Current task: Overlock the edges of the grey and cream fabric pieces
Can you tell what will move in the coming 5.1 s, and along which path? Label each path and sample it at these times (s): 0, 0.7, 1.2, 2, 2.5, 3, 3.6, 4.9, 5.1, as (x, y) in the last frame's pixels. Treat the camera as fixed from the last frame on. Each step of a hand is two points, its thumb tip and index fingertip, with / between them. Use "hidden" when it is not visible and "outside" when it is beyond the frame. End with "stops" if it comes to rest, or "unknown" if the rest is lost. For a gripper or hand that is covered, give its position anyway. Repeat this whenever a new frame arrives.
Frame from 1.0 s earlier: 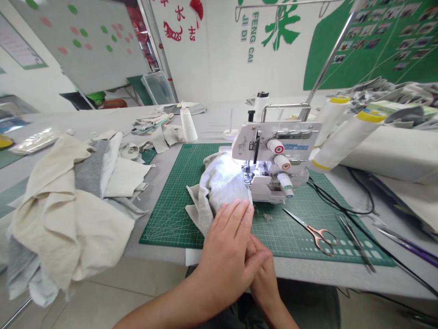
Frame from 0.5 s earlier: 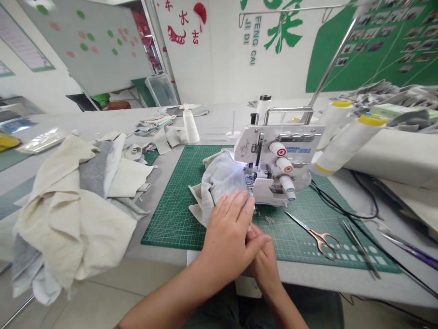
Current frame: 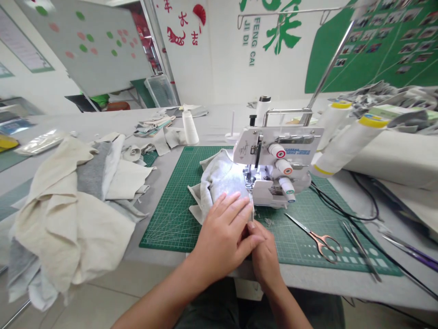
grey fabric piece: (218, 183) (219, 179) (220, 176) (221, 171) (219, 169) (217, 182) (210, 196) (211, 210) (211, 218)
left hand: (261, 237)/(256, 206) (248, 230)/(253, 209) (243, 222)/(252, 202) (243, 212)/(248, 188) (242, 209)/(247, 181) (223, 168)/(229, 153) (260, 120)/(267, 133) (238, 186)/(249, 185) (237, 192)/(248, 190)
right hand: (247, 221)/(241, 237) (251, 215)/(243, 231) (246, 223)/(250, 202) (244, 223)/(253, 200) (243, 224)/(254, 201) (222, 235)/(219, 214) (207, 231)/(207, 201) (224, 231)/(219, 212) (246, 223)/(242, 207)

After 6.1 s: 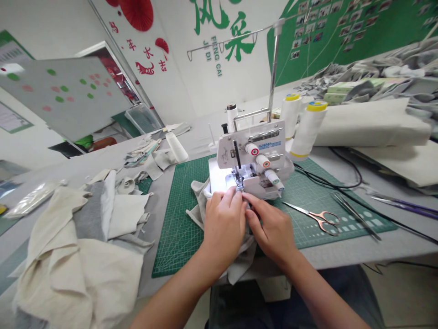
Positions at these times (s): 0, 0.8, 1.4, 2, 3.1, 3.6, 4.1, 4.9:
grey fabric piece: (222, 228) (230, 228) (227, 223) (231, 242) (231, 260) (231, 257) (231, 256) (231, 238)
left hand: (243, 203)/(246, 198) (225, 185)/(223, 173) unknown
right hand: (248, 210)/(241, 194) (245, 209)/(242, 196) (246, 210)/(242, 196) (244, 215)/(246, 199) (249, 255)/(250, 263) (246, 258)/(249, 265) (246, 257)/(248, 265) (251, 254)/(250, 267)

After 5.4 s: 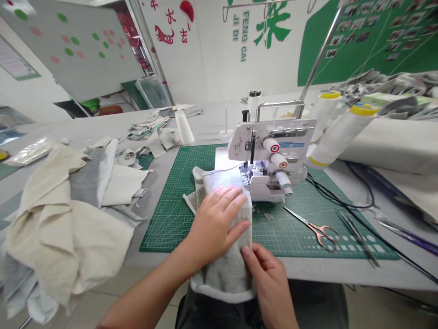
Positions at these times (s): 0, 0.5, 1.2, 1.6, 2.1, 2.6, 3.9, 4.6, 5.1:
grey fabric piece: (224, 228) (223, 206) (221, 201) (220, 195) (220, 192) (220, 190) (219, 185) (218, 181) (217, 178)
left hand: (248, 221)/(248, 197) (250, 239)/(253, 213) (248, 225)/(251, 199) (248, 222)/(249, 194) (251, 233)/(253, 206) (246, 230)/(250, 208) (243, 229)/(250, 211) (241, 228)/(249, 213) (239, 220)/(247, 203)
right hand: (240, 248)/(239, 258) (241, 240)/(240, 251) (238, 240)/(235, 249) (237, 240)/(236, 250) (239, 240)/(239, 257) (239, 239)/(240, 255) (239, 223)/(238, 239) (241, 213)/(239, 228) (249, 216)/(248, 196)

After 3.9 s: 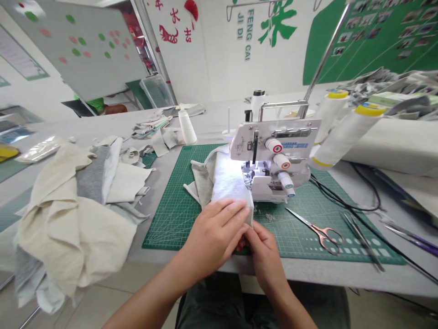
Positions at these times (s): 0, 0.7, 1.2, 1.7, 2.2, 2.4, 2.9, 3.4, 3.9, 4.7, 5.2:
grey fabric piece: (220, 185) (219, 181) (219, 177) (219, 175) (217, 171) (216, 169) (214, 168) (208, 169) (211, 186) (216, 186) (216, 188)
left hand: (244, 229)/(251, 211) (242, 228)/(250, 213) (240, 220)/(248, 204) (240, 216)/(245, 200) (238, 206)/(244, 189) (239, 207)/(244, 187) (240, 206)/(244, 180) (239, 202)/(243, 170) (234, 121)/(245, 139) (253, 117)/(259, 128) (239, 116)/(242, 123)
right hand: (240, 223)/(239, 239) (242, 213)/(240, 228) (250, 216)/(249, 196) (250, 218)/(245, 197) (255, 219)/(253, 202) (254, 221)/(250, 207) (249, 222)/(241, 216) (213, 232)/(209, 210) (207, 229)/(205, 204) stops

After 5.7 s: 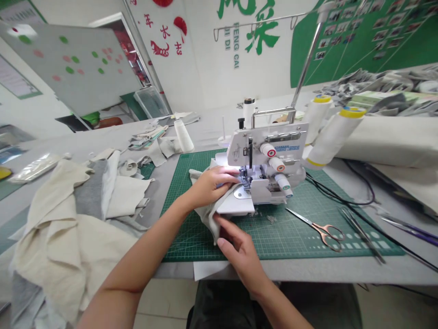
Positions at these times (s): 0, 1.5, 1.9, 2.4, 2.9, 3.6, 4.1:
grey fabric piece: (210, 207) (222, 223) (222, 222) (221, 222) (222, 230) (227, 268) (221, 265)
left hand: (232, 185)/(244, 186) (246, 220)/(255, 199) (229, 184)/(231, 175) (249, 152)/(242, 135) (247, 211)/(251, 202) (248, 219)/(253, 202) (247, 221)/(254, 204)
right hand: (218, 239)/(213, 216) (248, 212)/(247, 194) (246, 211)/(247, 194) (246, 212)/(247, 194) (247, 217)/(251, 196) (246, 323)/(235, 324) (241, 230)/(247, 224)

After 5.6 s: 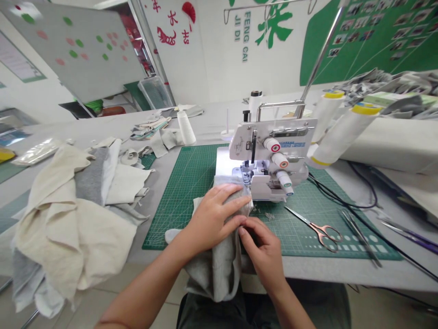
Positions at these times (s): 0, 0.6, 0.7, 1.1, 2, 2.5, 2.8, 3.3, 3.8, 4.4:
grey fabric piece: (218, 251) (218, 252) (218, 251) (215, 238) (214, 234) (212, 217) (210, 214) (210, 215) (209, 216) (208, 209)
left hand: (244, 218)/(251, 199) (244, 217)/(250, 197) (244, 216)/(250, 196) (254, 230)/(254, 201) (252, 218)/(253, 193) (259, 238)/(255, 205) (260, 230)/(255, 199) (259, 219)/(254, 193) (253, 221)/(255, 199) (253, 228)/(254, 200)
right hand: (240, 228)/(236, 225) (241, 231)/(237, 226) (241, 231)/(237, 228) (242, 234)/(241, 239) (240, 233)/(240, 242) (242, 238)/(242, 248) (242, 247)/(240, 254) (247, 246)/(242, 245) (240, 238)/(244, 249) (244, 234)/(243, 234)

